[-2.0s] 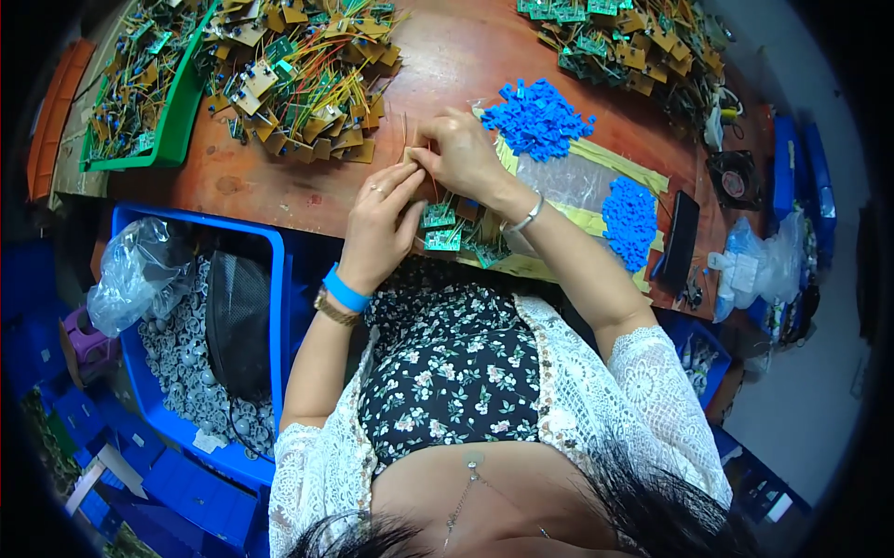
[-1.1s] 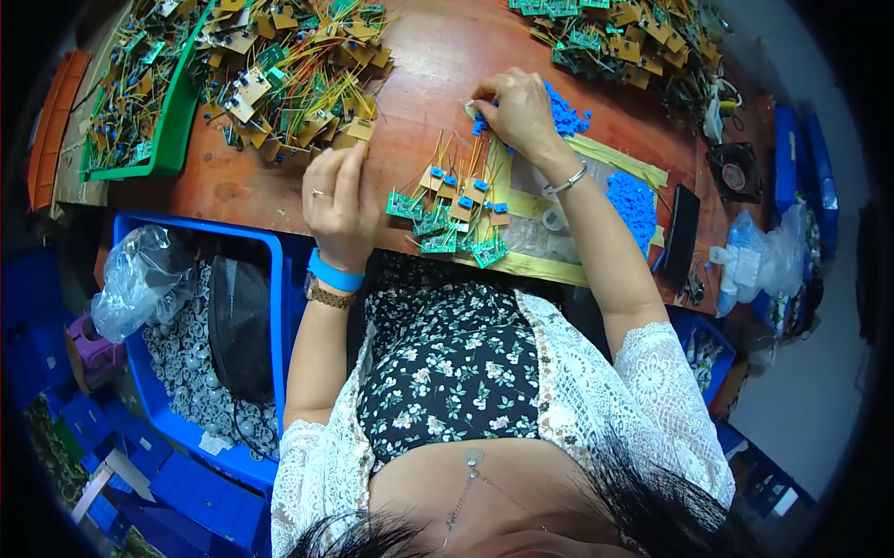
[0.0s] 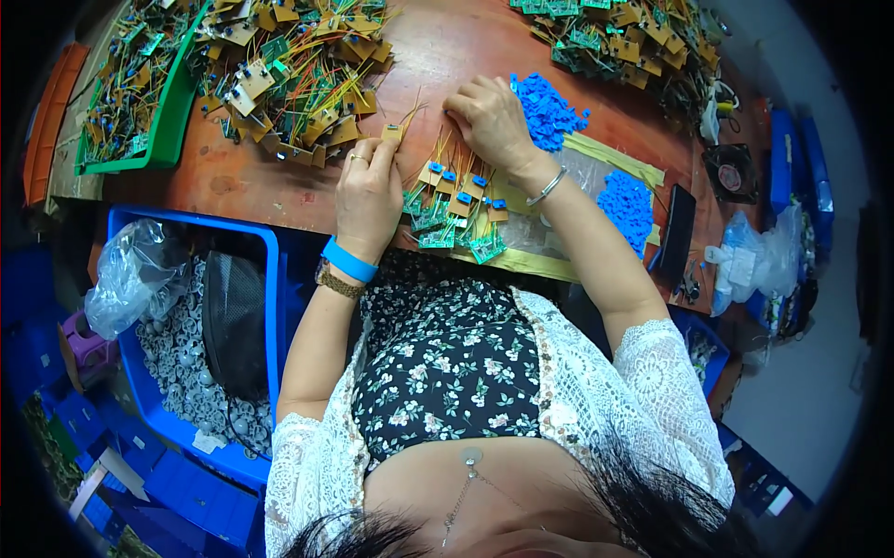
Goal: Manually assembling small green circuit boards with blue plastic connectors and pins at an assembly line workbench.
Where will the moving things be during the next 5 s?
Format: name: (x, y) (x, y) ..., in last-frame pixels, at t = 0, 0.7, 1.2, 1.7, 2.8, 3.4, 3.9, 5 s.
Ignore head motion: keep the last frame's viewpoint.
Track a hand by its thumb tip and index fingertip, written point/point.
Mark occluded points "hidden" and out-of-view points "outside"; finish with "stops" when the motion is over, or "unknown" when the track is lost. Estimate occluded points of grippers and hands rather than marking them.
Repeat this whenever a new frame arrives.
tan circuit board with wires: (391, 135) (400, 146) (396, 147) (399, 148) (400, 148) (399, 149) (403, 146) (418, 166)
small blue plastic cap: hidden hidden hidden (413, 111) (414, 126) hidden hidden (423, 160)
left hand: (392, 163)/(397, 142) (404, 183)/(420, 157) (401, 187)/(408, 162) (409, 189)/(412, 162) (412, 186)/(413, 162) (410, 188)/(409, 169) (410, 188)/(412, 156) (366, 106)/(346, 97)
right hand: (451, 113)/(453, 109) (457, 127)/(461, 124) (433, 113)/(426, 105) (432, 106)/(431, 100) (423, 122)/(426, 112) (403, 143)/(411, 136) (415, 141)/(421, 137) (447, 124)/(453, 115)

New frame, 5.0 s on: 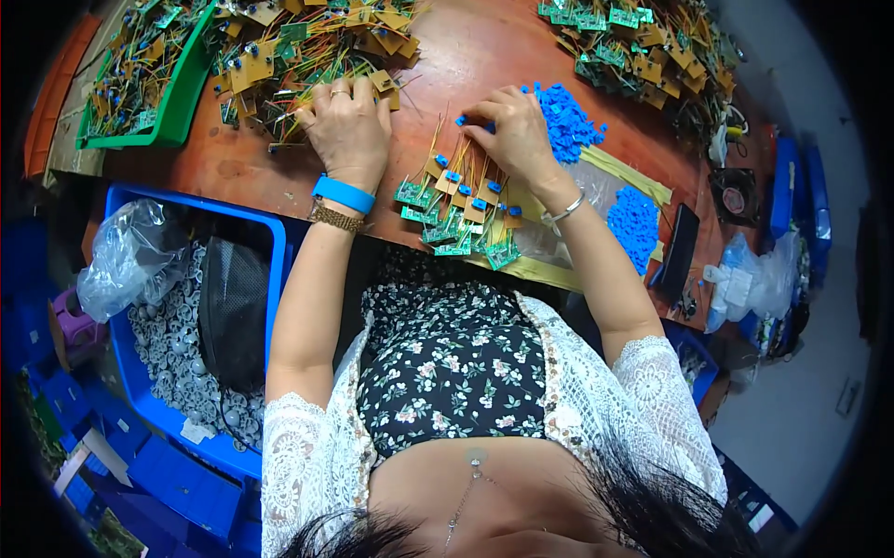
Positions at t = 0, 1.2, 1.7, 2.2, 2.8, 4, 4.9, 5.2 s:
tan circuit board with wires: hidden (395, 165) (408, 150) (394, 155) (394, 175) (423, 226) stops
tan circuit board with wires: hidden hidden hidden hidden hidden (423, 77) (419, 137) (408, 139)
left hand: (387, 100)/(367, 89) (390, 168)/(401, 142) (404, 187)/(421, 160) (409, 190)/(417, 172) (397, 196)/(409, 178) (409, 90)/(422, 76) (428, 152)/(418, 146) (423, 158)/(413, 145)
right hand: (468, 126)/(474, 118) (469, 131)/(474, 120) (410, 137)/(418, 129) (398, 154)/(405, 144) (397, 158)/(403, 147) (481, 121)/(481, 113) (462, 107)/(463, 102) (473, 104)/(475, 97)

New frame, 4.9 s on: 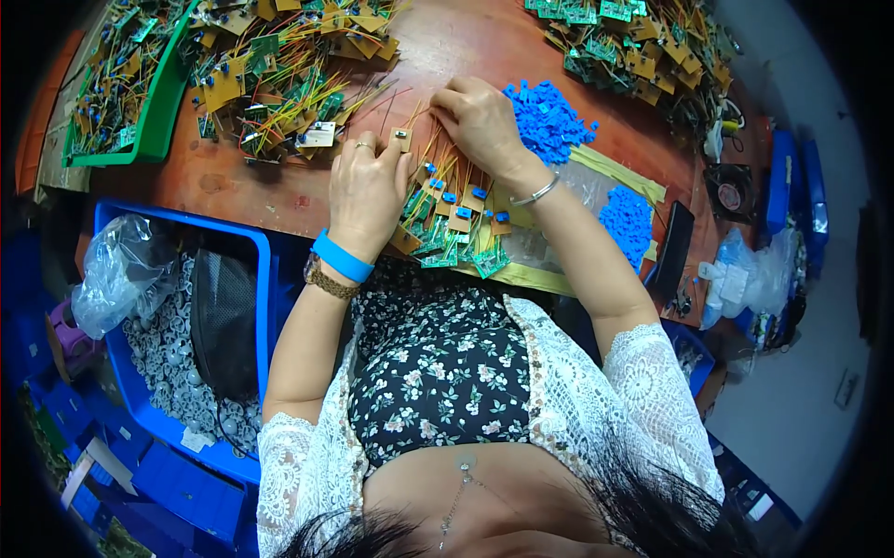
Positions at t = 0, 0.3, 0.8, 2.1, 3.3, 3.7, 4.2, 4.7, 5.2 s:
bunch of wired circuit boards with blue caps: (451, 223) (451, 223) (451, 223) (451, 217) (176, 151) hidden hidden hidden hidden
small blue plastic cap: hidden (440, 108) (431, 107) (389, 136) hidden hidden hidden hidden hidden
left hand: (409, 157)/(400, 151) (405, 164)/(394, 150) (420, 177)/(398, 146) (453, 229)/(404, 149) (127, 160)/(159, 105) unknown
right hand: (444, 108)/(445, 102) (456, 104)/(458, 96) (433, 106)/(441, 99) (480, 268)/(502, 202) (407, 242)/(393, 203) (454, 215)/(444, 191) (436, 231)/(425, 214) (484, 131)/(474, 106) (479, 125)/(475, 109)

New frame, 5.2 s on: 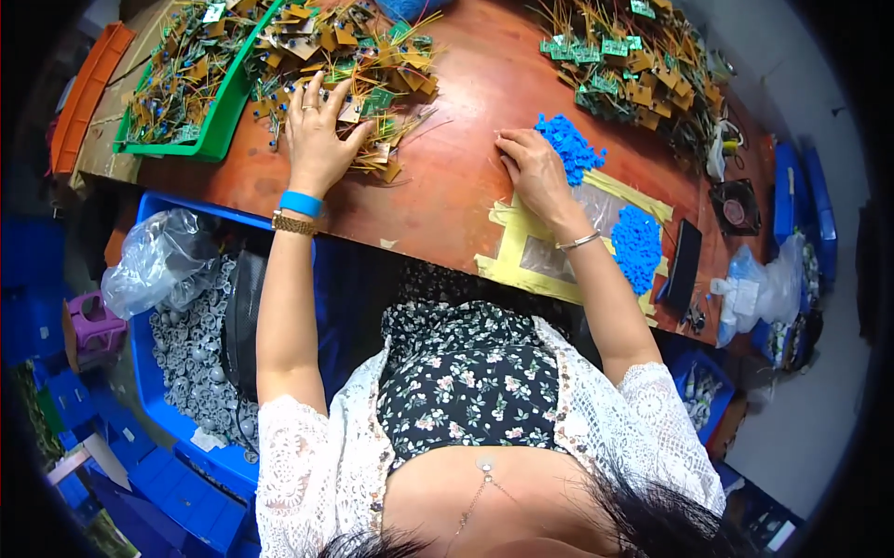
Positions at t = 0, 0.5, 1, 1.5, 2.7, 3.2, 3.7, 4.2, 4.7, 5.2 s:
tan circuit board with wires: hidden hidden (445, 189) (447, 201) (443, 215) stops
small blue plastic cap: hidden (501, 159) (484, 161) (490, 162) (473, 210) (479, 214) (473, 214) (436, 211) stops
left hand: (372, 122)/(351, 81) (378, 127)/(362, 108) (435, 206)/(443, 190) (443, 241)/(454, 219) (439, 255)/(444, 226) (440, 254)/(448, 220) (442, 258)/(446, 226) (444, 256)/(444, 224) (447, 258)/(443, 228) (440, 254)/(444, 223)
right hand: (506, 157)/(502, 143) (504, 163)/(506, 147) (491, 163)/(496, 156) (497, 157)/(499, 148) (481, 214)/(480, 206) (488, 216)/(490, 212) (484, 219)/(485, 212) (446, 212)/(455, 208) (444, 213)/(454, 213) (463, 215)/(466, 207)

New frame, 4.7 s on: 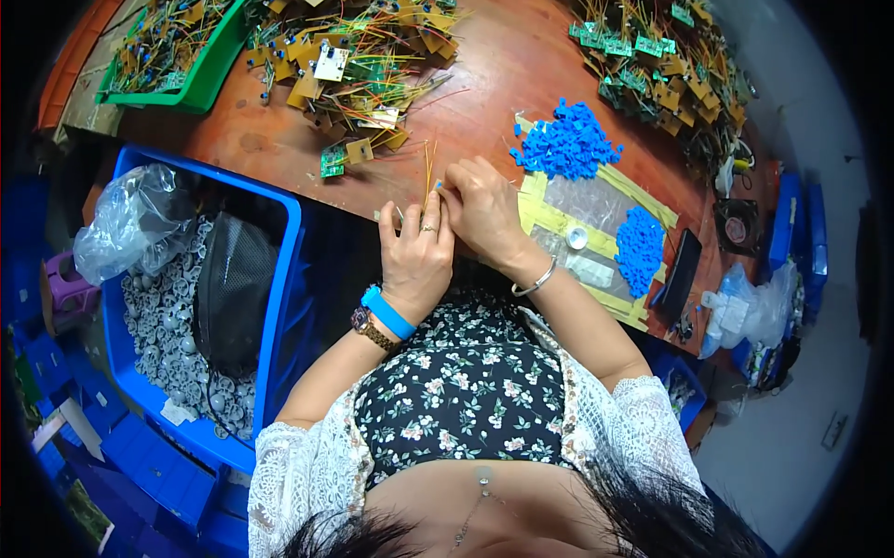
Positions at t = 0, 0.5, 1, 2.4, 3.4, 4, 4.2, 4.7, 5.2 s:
tan circuit board with wires: (437, 191) (442, 188) (398, 166) hidden hidden hidden hidden hidden hidden
tan circuit board with wires: (359, 151) (359, 151) (359, 151) (450, 207) (452, 205) (450, 204) (437, 209) hidden hidden
small blue plastic cap: (439, 186) (445, 184) (403, 162) hidden hidden hidden hidden hidden hidden
left hand: (443, 235)/(443, 201) (436, 229)/(444, 197) (356, 211)/(371, 191) (455, 233)/(456, 213) (459, 243)/(460, 213) (456, 243)/(456, 213) (436, 242)/(437, 214) (341, 74)/(322, 35) (398, 104)/(382, 60)
right hand: (445, 186)/(456, 187) (466, 190)/(470, 182) (523, 176)/(519, 152) (486, 167)/(492, 162) (460, 200)/(471, 201) (462, 202)/(473, 202) (483, 191)/(487, 179) (497, 178)/(496, 164) (502, 174)/(504, 165)

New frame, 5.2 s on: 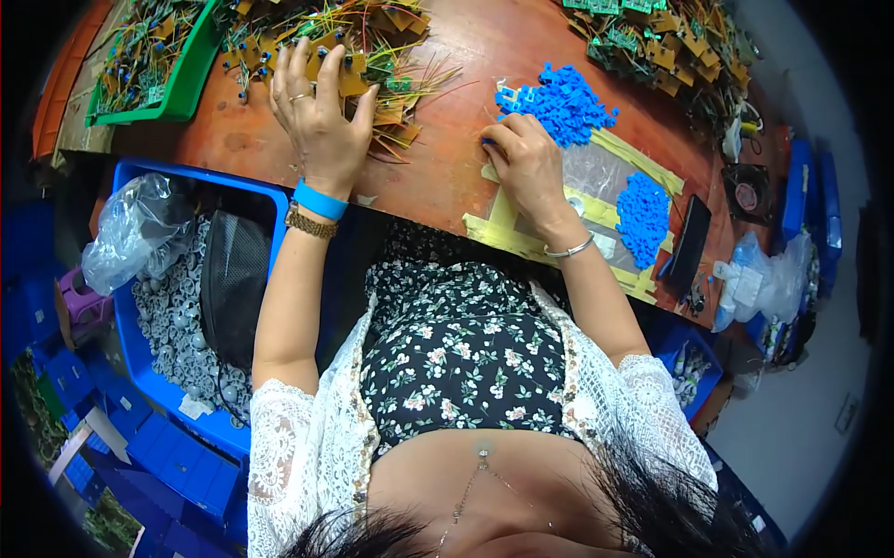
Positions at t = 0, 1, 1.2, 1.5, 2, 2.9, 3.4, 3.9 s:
tan circuit board with wires: hidden hidden hidden hidden hidden hidden (428, 170) (447, 181)
small blue plastic cap: (486, 141) (481, 174) (480, 181) (456, 180) hidden hidden hidden hidden
left hand: (371, 86)/(346, 45) (431, 227)/(448, 190) (433, 219)/(449, 186) (427, 228)/(443, 206) (426, 229)/(437, 209) (251, 113)/(238, 85) (419, 201)/(420, 177) (446, 216)/(446, 184)
right hand: (490, 146)/(490, 137) (482, 175)/(491, 171) (485, 185)/(494, 180) (467, 183)/(473, 176) (437, 173)/(446, 170) (494, 154)/(497, 148) (497, 168)/(495, 157) (490, 175)/(488, 166)

